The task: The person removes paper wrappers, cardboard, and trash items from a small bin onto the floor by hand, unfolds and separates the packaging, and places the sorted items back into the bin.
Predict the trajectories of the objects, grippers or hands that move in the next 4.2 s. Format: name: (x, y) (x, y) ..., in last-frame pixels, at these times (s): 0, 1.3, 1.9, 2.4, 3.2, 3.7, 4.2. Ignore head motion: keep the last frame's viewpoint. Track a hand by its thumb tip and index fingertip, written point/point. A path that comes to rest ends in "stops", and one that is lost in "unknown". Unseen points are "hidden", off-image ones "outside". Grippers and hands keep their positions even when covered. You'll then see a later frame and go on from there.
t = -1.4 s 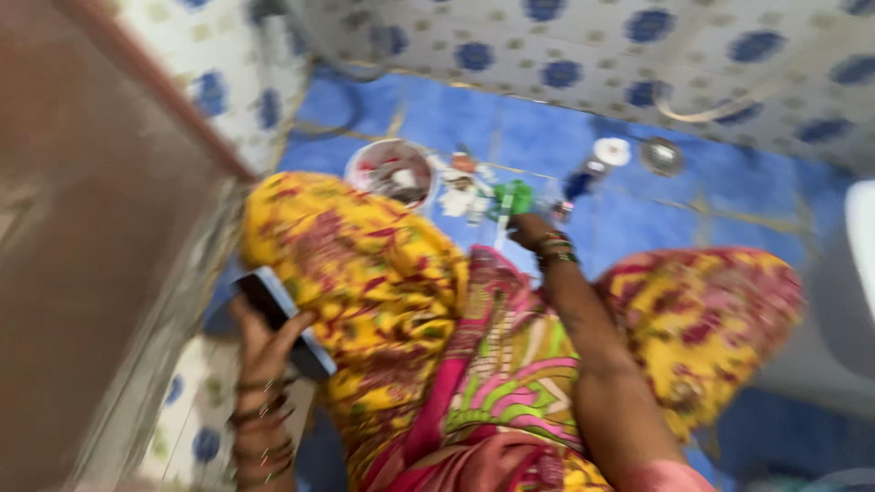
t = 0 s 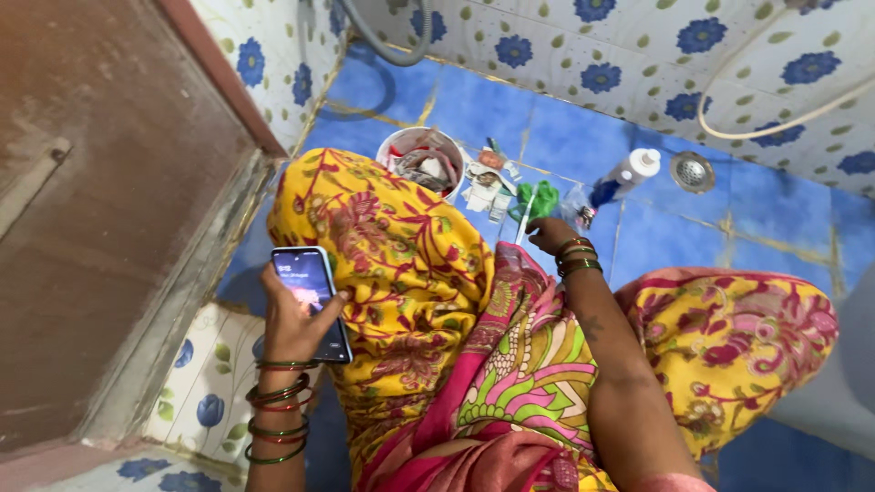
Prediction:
smartphone: (310, 303) (433, 361) (400, 387) stops
green plastic bag: (535, 201) (535, 201) (535, 201) (535, 201) (526, 200) (529, 182) (541, 171)
white toothbrush: (525, 217) (527, 222) (529, 220) (522, 223) (510, 229) stops
left hand: (344, 295)/(289, 259) (464, 384)/(465, 304) (489, 292)/(487, 250) (512, 162)/(524, 106) (463, 218)/(469, 169) (458, 216)/(455, 169) (453, 216)/(450, 170)
right hand: (530, 240)/(526, 231) (525, 248)/(521, 241) (519, 256)/(514, 249) (518, 227)/(521, 206) (531, 211)/(546, 195) (547, 180)/(543, 172) (552, 190)/(553, 176)

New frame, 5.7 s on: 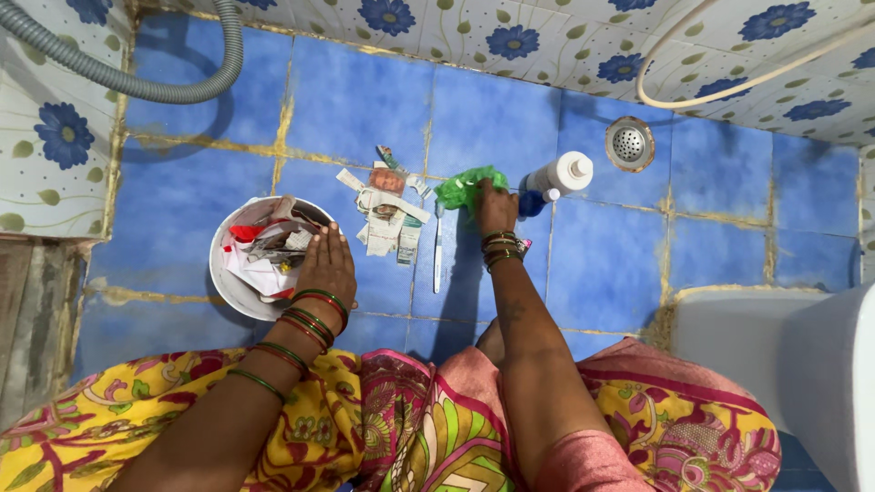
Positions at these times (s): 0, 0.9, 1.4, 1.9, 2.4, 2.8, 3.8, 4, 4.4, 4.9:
small white trash bin: (271, 257) (271, 257) (271, 257) (271, 257) (271, 257) (271, 257) (286, 260) (286, 261) (282, 258) (266, 232)
green plastic bag: (466, 189) (471, 185) (471, 171) (480, 179) (469, 168) (478, 173) stops
white toothbrush: (437, 250) (437, 250) (437, 250) (437, 250) (437, 250) (432, 243) (450, 224) stops
left hand: (351, 304)/(341, 235) (344, 269)/(341, 233) (346, 267)/(344, 228) (344, 271)/(344, 230) (344, 267)/(344, 228) (347, 262)/(348, 227) (345, 265)/(351, 227) (339, 269)/(357, 235) (338, 255)/(346, 228) (330, 237)/(332, 215)
right hand: (477, 193)/(480, 187) (456, 220)/(499, 157) (500, 155)/(504, 137) (462, 197)/(492, 181) (484, 178)/(491, 156) (425, 252)/(441, 252) (416, 243)/(415, 238) (430, 232)/(426, 227) (544, 197)/(573, 193) (524, 206)/(546, 200)

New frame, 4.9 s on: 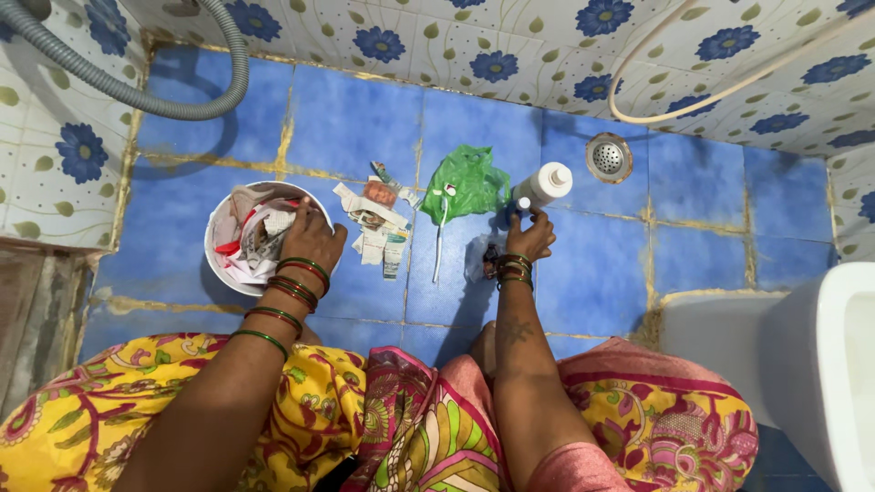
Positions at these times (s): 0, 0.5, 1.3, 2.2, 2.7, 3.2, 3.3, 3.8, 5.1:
small white trash bin: (268, 236) (278, 202) (258, 200) (264, 204) stops
left hand: (329, 242)/(330, 222) (335, 244)/(334, 235) (322, 253)/(319, 239) (371, 256)/(370, 261) (389, 271)/(392, 244) (387, 299)/(396, 258) (390, 296)/(395, 255) (372, 307)/(393, 257) (368, 302)/(370, 274)
right hand: (512, 218)/(532, 211) (509, 221)/(523, 214) (516, 232)/(533, 221) (632, 110)/(610, 81) (427, 313)/(415, 277) (404, 308)/(411, 257) (403, 302)/(409, 251) (398, 290)/(405, 243) (389, 279)/(378, 258)

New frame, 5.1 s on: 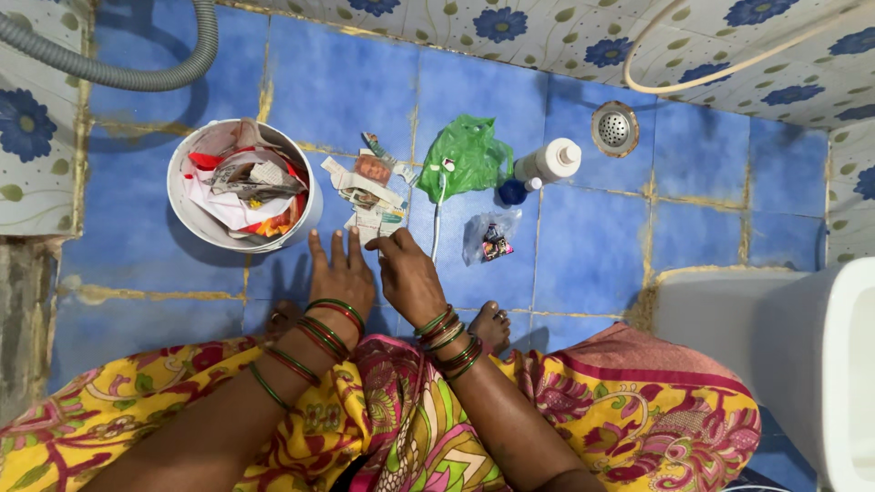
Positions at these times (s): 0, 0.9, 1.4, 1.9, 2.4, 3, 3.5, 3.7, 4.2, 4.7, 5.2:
left hand: (360, 290)/(362, 259) (370, 238)/(370, 237) (369, 254)/(373, 241) (368, 269)/(362, 282) (364, 280)/(353, 290) (364, 267)/(356, 275) (354, 274)/(367, 221) (358, 278)/(373, 226) stops
right hand: (383, 269)/(371, 247) (395, 257)/(390, 218) (384, 245)/(398, 207) (370, 272)/(377, 220) (371, 279)/(363, 231) (383, 275)/(367, 236) (378, 275)/(400, 210) (378, 277)/(398, 209) stops

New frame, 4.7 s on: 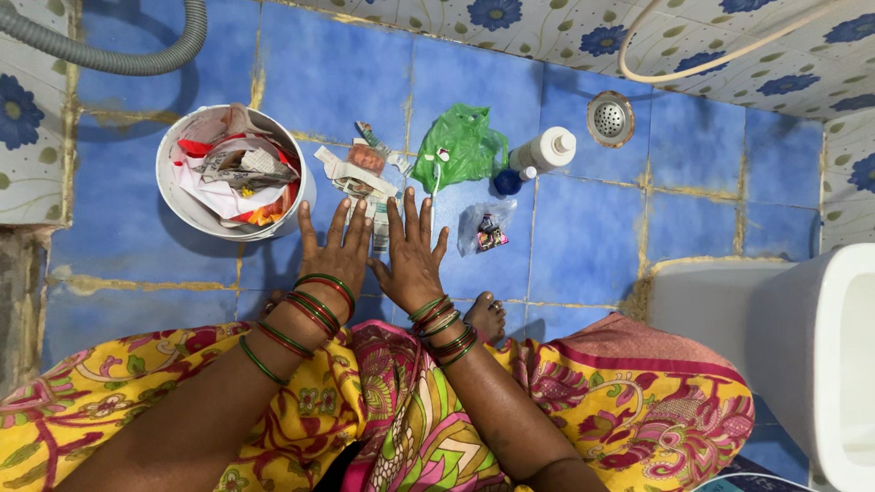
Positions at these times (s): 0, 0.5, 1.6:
left hand: (353, 263)/(368, 217) (353, 265)/(369, 217) (331, 257)/(340, 205)
right hand: (373, 266)/(394, 198) (372, 269)/(391, 201) (392, 258)/(406, 205)

